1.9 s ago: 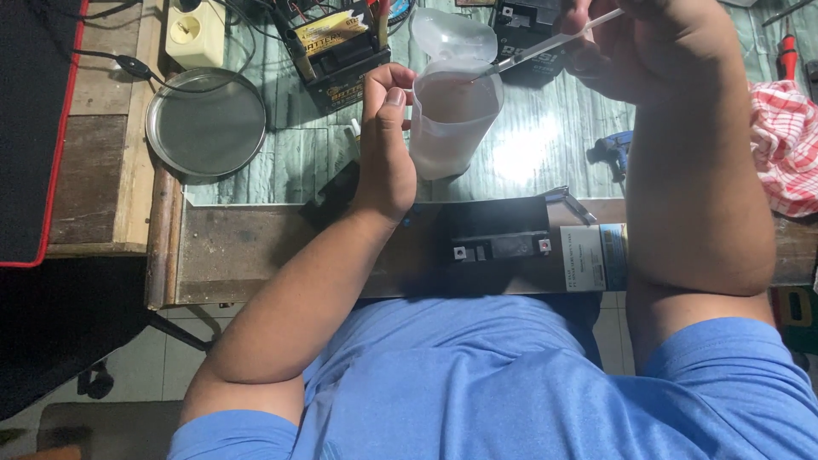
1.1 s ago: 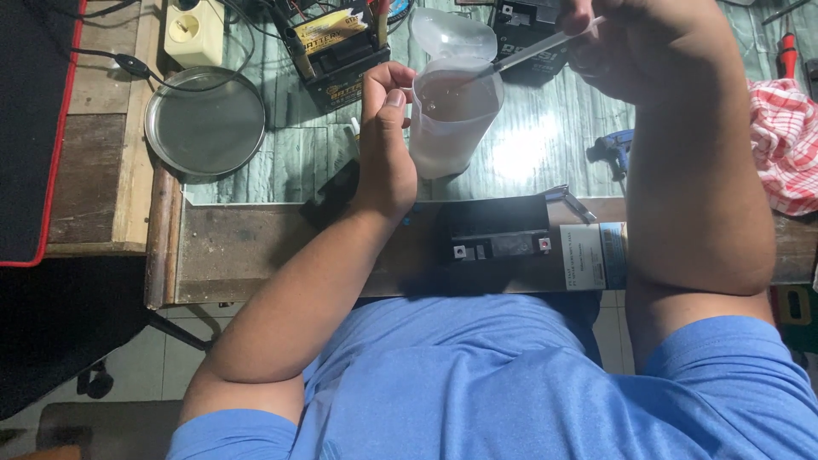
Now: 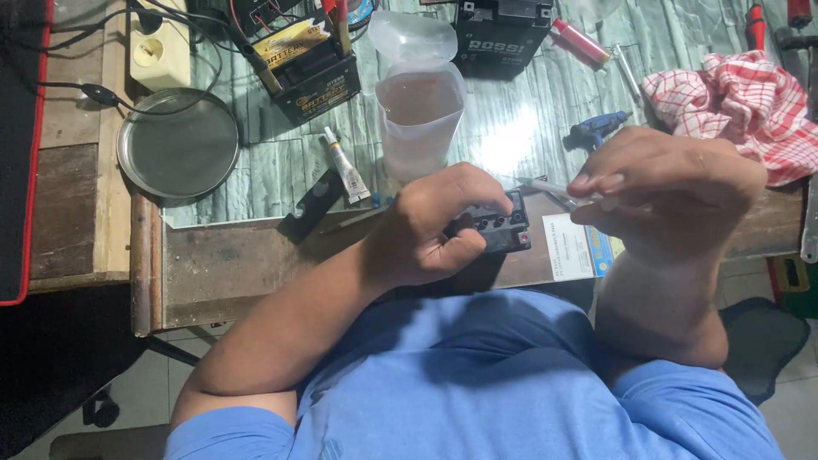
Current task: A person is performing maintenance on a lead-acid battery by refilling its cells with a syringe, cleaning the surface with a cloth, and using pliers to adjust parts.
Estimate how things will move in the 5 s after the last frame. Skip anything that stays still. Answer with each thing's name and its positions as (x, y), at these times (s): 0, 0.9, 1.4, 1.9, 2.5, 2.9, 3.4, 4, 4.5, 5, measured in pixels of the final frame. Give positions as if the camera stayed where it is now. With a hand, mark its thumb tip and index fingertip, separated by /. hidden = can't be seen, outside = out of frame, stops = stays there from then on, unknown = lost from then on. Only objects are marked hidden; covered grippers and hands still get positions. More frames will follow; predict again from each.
clear plastic syringe with white plunger: (566, 194) (541, 197) (532, 204) (530, 199) (529, 201) (523, 203) (524, 206) (529, 193) (528, 200) (522, 203)
left hand: (478, 222)/(503, 210) (478, 205)/(515, 189) (513, 224)/(525, 200) (506, 218)/(521, 200) (504, 219)/(522, 200) (507, 223)/(524, 200) (502, 222)/(514, 204) stops
right hand: (573, 213)/(609, 181) (517, 199)/(557, 189) (516, 220)/(543, 202) (523, 208)/(547, 202) (521, 214)/(544, 205) (520, 217)/(541, 208) (541, 211)/(522, 214) (532, 211)/(521, 217) (540, 213)/(527, 213) (541, 209)/(532, 213)

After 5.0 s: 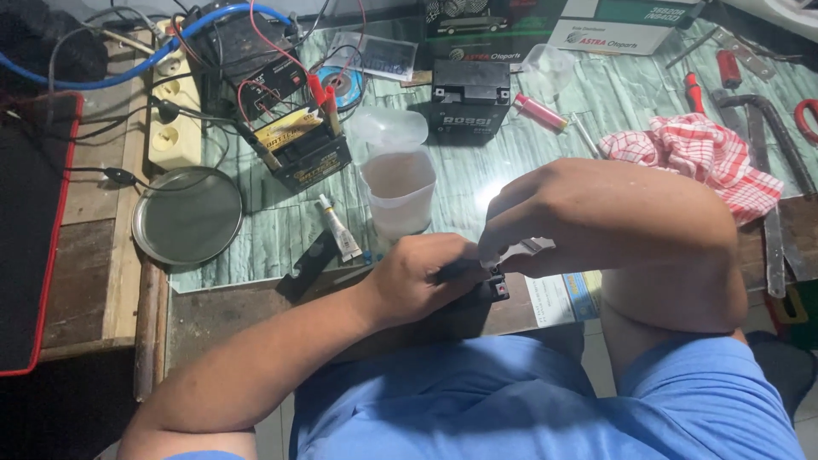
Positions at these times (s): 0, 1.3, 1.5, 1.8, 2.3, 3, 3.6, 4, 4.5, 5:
clear plastic syringe with white plunger: (492, 261) (498, 256) (499, 254) (503, 252) (508, 251) (510, 252) (501, 254) (497, 259) (496, 259) (502, 264)
left hand: (481, 275)/(488, 263) (484, 272)/(486, 256) (481, 274)/(485, 257) (480, 274)/(484, 257) (481, 273)/(483, 259) (481, 275)/(485, 258) (459, 255)/(482, 246) (443, 251)/(469, 240) stops
right hand: (507, 266)/(499, 271) (516, 255)/(511, 250) (519, 255)/(514, 245) (525, 250)/(511, 235) (525, 246)/(524, 236) (527, 245)/(532, 228) (530, 250)/(526, 224) (540, 277)/(496, 197) (518, 233)/(463, 237) (522, 253)/(483, 233)

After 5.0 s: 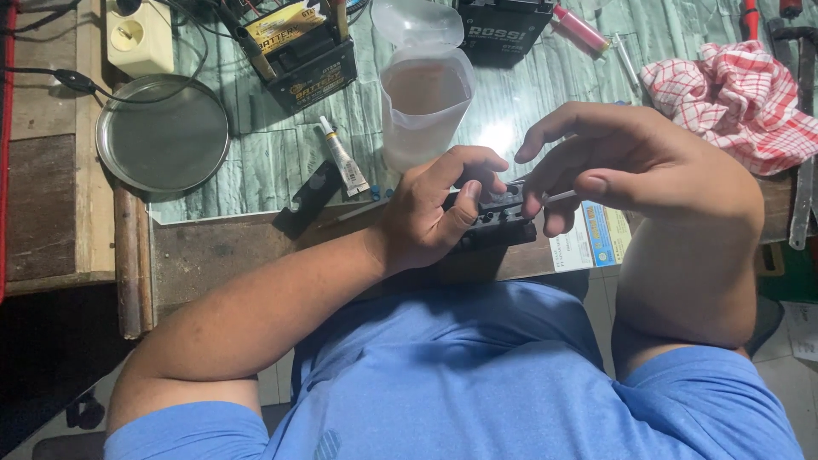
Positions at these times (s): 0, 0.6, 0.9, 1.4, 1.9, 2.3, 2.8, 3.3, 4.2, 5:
clear plastic syringe with white plunger: (550, 199) (546, 197) (533, 198) (532, 199) (530, 202) (530, 203) (536, 196) (565, 180) (549, 191) (526, 197)
left hand: (476, 186)/(501, 169) (478, 185)/(501, 178) (482, 188)/(502, 188) (510, 210)/(523, 196) (506, 213)/(526, 196) (515, 214)/(528, 198) (514, 215)/(530, 201) (511, 214)/(525, 205) (500, 193)/(526, 155) (501, 190)/(524, 161)
right hand: (583, 185)/(526, 163) (565, 211)/(546, 186) (547, 198)/(530, 191) (533, 195)/(526, 175) (532, 207)/(526, 186) (537, 196)/(524, 186) (538, 202)/(569, 172) (585, 160)/(657, 142) (537, 215)/(600, 154) (528, 204)/(545, 195)

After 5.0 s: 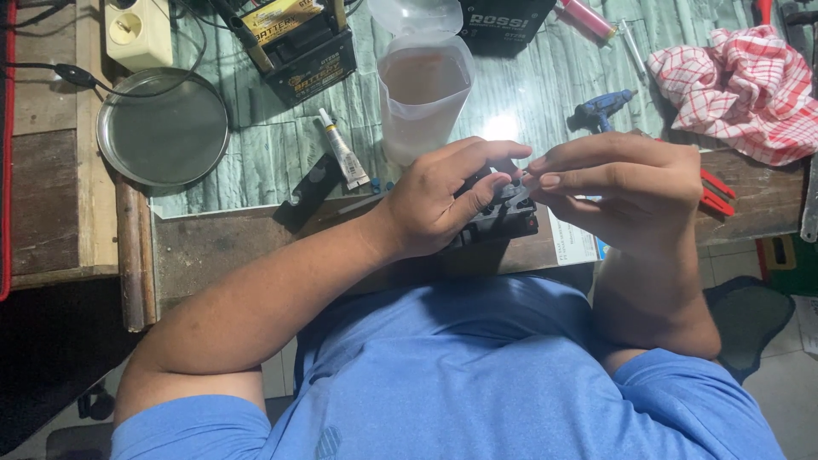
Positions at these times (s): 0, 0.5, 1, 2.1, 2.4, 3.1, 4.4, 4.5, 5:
clear plastic syringe with white plunger: (528, 188) (581, 180) (554, 189) (551, 190) (552, 187) (572, 174) (572, 177) (574, 177) (582, 177)
left hand: (501, 182)/(526, 152) (500, 182)/(525, 155) (506, 181)/(524, 165) (529, 207)/(553, 174) (523, 206)/(543, 172) (525, 204)/(541, 174) (527, 200)/(548, 165) (522, 198)/(550, 160) (509, 187)/(549, 134)
right hand: (529, 196)/(547, 187) (598, 160)/(651, 158) (562, 184)/(587, 175) (555, 192)/(578, 181) (556, 185)/(591, 174) (593, 149)/(664, 149) (551, 198)/(591, 123) (553, 194)/(592, 125) (554, 193)/(615, 128)

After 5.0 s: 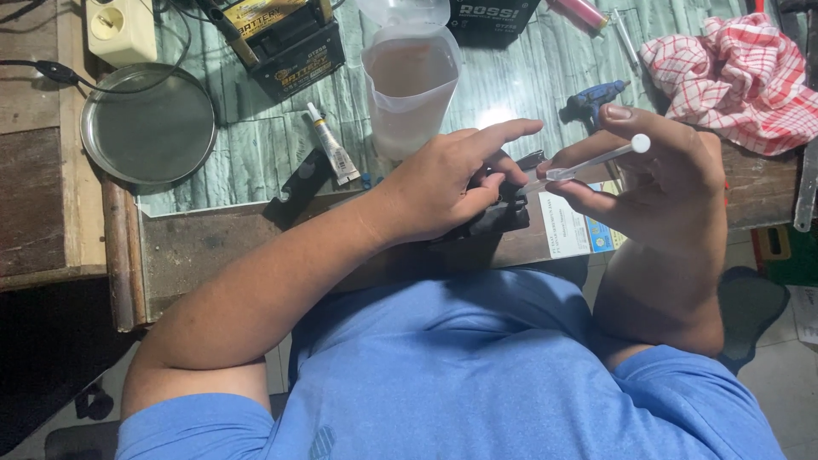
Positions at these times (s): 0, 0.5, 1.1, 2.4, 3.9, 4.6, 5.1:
left hand: (500, 182)/(539, 127) (500, 181)/(540, 128) (516, 197)/(548, 153) (506, 166)/(540, 136) (495, 172)/(540, 143) (496, 172)/(540, 143) (493, 175)/(540, 153)
right hand: (545, 187)/(605, 120) (547, 184)/(604, 112) (545, 185)/(595, 108) (546, 189)/(627, 110) (542, 187)/(632, 105) stops

